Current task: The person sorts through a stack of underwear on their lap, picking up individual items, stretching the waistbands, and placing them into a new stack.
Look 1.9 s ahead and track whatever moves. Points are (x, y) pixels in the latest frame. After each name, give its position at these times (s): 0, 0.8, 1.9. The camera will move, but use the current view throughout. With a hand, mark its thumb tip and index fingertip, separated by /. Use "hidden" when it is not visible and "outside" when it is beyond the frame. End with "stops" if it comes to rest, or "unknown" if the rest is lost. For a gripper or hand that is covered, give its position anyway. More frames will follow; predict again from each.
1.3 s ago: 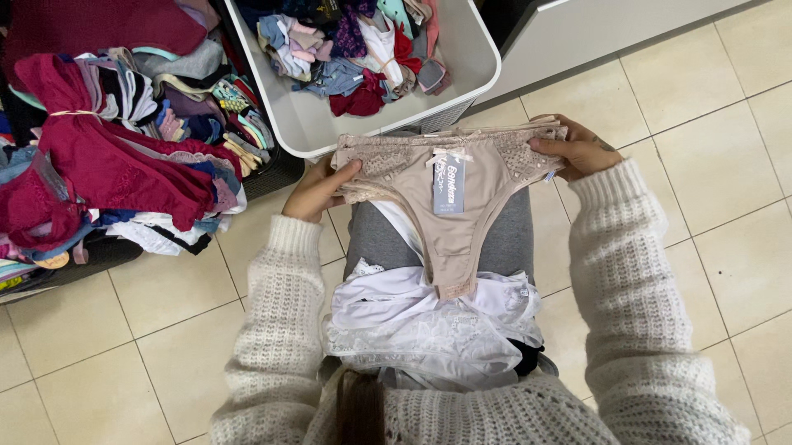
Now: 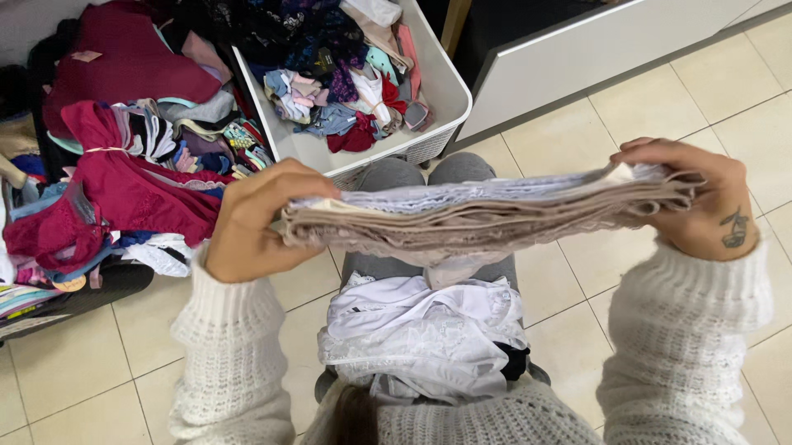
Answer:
stack of beige and white underwear: (476, 216) (438, 212) (429, 196)
left hand: (339, 235)/(338, 198) (325, 183)/(333, 148) (365, 171)/(323, 136)
right hand: (610, 220)/(618, 161) (522, 180)/(520, 151) (503, 165)/(529, 136)

